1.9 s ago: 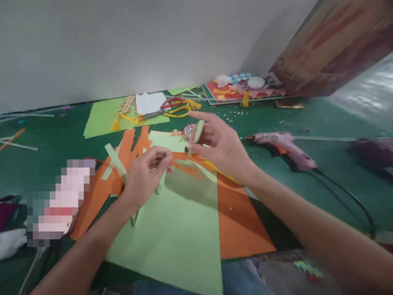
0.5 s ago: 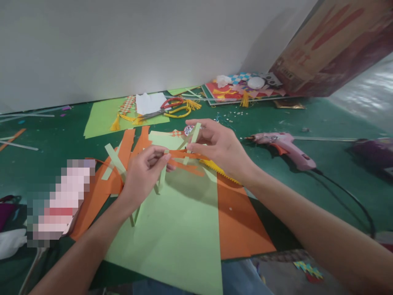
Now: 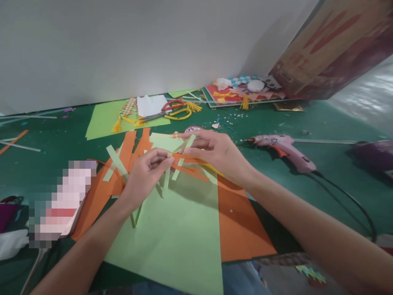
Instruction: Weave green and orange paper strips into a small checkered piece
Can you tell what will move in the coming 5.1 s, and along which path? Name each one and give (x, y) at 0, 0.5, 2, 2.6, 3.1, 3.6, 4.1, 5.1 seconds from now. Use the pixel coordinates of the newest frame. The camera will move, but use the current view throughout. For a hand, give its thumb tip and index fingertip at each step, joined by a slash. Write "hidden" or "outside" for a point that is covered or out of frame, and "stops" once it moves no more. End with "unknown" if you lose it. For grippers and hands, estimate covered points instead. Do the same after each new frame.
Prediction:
left hand: (175, 157)/(172, 160) (179, 158)/(174, 162) (185, 166)/(177, 155) (184, 167)/(174, 160) (184, 165)/(173, 159) (184, 166)/(173, 159) (184, 168)/(174, 158) (179, 156)/(173, 170)
right hand: (183, 150)/(178, 138) (184, 147)/(179, 143) (182, 151)/(185, 163) (184, 148)/(188, 160) (180, 169)/(173, 150) (180, 168)/(171, 149) (186, 162)/(176, 150) (188, 160)/(172, 143)

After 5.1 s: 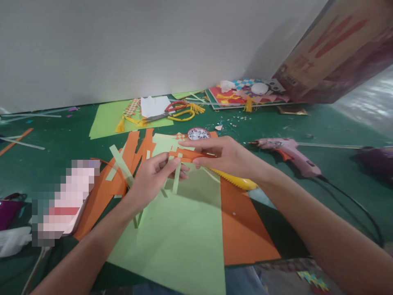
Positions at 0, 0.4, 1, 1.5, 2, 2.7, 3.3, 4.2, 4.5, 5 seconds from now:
left hand: (184, 157)/(177, 170) (177, 152)/(183, 168) (185, 161)/(180, 175) (184, 161)/(179, 174) (184, 161)/(168, 174) (181, 159)/(183, 171) (184, 162)/(185, 168) (176, 155)/(174, 166) (185, 160)/(181, 170) (186, 166)/(175, 173)
right hand: (192, 161)/(176, 144) (192, 162)/(175, 147) (186, 160)/(175, 149) (191, 156)/(177, 147) (189, 155)/(180, 143) (187, 158)/(178, 144) (187, 156)/(185, 161) (189, 154)/(178, 151) (187, 151)/(185, 157) (188, 158)/(192, 165)

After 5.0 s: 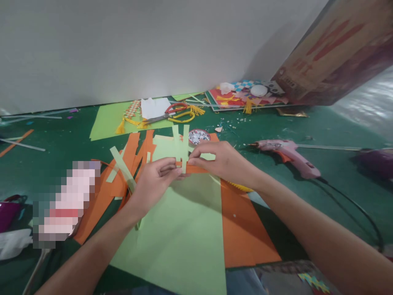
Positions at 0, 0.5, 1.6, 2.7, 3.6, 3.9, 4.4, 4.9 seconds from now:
green and orange woven paper strips: (185, 161) (185, 162) (187, 164) (186, 165) (170, 147) (175, 152) stops
left hand: (187, 168)/(176, 175) (187, 168)/(180, 172) (188, 168)/(181, 172) (186, 173)/(185, 172) (167, 149)/(164, 153) (174, 154)/(173, 155) stops
right hand: (189, 160)/(193, 167) (189, 164)/(193, 170) (191, 165)/(199, 172) (186, 160)/(190, 160) (187, 147)/(194, 164) (183, 155)/(192, 166) (184, 156)/(190, 164) (183, 158)/(188, 165)

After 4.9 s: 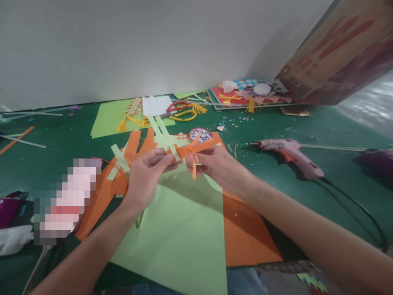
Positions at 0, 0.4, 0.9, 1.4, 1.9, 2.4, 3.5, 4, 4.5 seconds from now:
green and orange woven paper strips: (178, 152) (177, 153) (178, 155) (182, 158) (181, 159) (175, 158) (167, 146) stops
left hand: (176, 153)/(175, 154) (177, 153)/(178, 156) (177, 154)/(174, 161) (186, 162)/(183, 168) (185, 159)/(180, 164) (180, 163)/(175, 166) (164, 146)/(163, 153) stops
right hand: (185, 156)/(190, 163) (186, 154)/(188, 160) (209, 127)/(209, 125) (180, 161)/(189, 164) (182, 160)/(187, 165) (179, 168)/(182, 167) (178, 160)/(183, 174) stops

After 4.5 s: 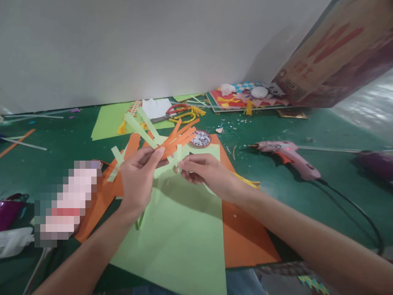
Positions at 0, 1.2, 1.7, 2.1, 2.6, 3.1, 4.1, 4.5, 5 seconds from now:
left hand: (164, 147)/(163, 154) (170, 150)/(167, 157) (168, 149)/(167, 157) (166, 147)/(165, 158) (174, 150)/(169, 159) (166, 148)/(164, 161) (164, 146)/(165, 156) (162, 146)/(163, 155) (163, 146)/(167, 155)
right hand: (175, 163)/(183, 175) (178, 165)/(182, 177) (176, 166)/(180, 178) (175, 169)/(178, 180) (177, 169)/(184, 181) (177, 169)/(183, 181) (178, 164)/(185, 176) (182, 154)/(183, 170) (182, 153)/(187, 169)

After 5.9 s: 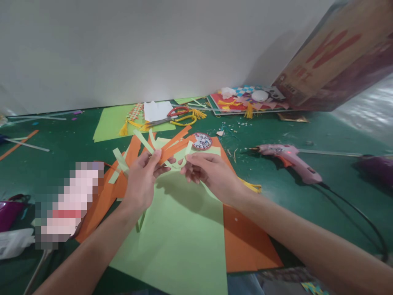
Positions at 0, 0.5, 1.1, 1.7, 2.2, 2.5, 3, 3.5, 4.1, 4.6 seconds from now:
green and orange woven paper strips: (168, 152) (167, 152) (170, 154) (173, 156) (175, 160) (176, 160) (177, 162) (179, 167) (182, 172) (185, 168)
left hand: (163, 147)/(164, 155) (163, 148)/(164, 156) (167, 149)/(165, 161) (171, 151)/(165, 165) (177, 158)/(161, 174) (178, 159)/(160, 175) (176, 159)/(162, 180) (184, 162)/(177, 183) (179, 169)/(187, 185) (201, 186)/(182, 178)
right hand: (184, 154)/(185, 169) (184, 154)/(186, 170) (181, 160)/(184, 177) (182, 159)/(189, 176) (181, 163)/(195, 183) (178, 165)/(187, 178) (185, 165)/(190, 178) (184, 166)/(179, 171) (184, 167)/(183, 170) (187, 159)/(192, 163)

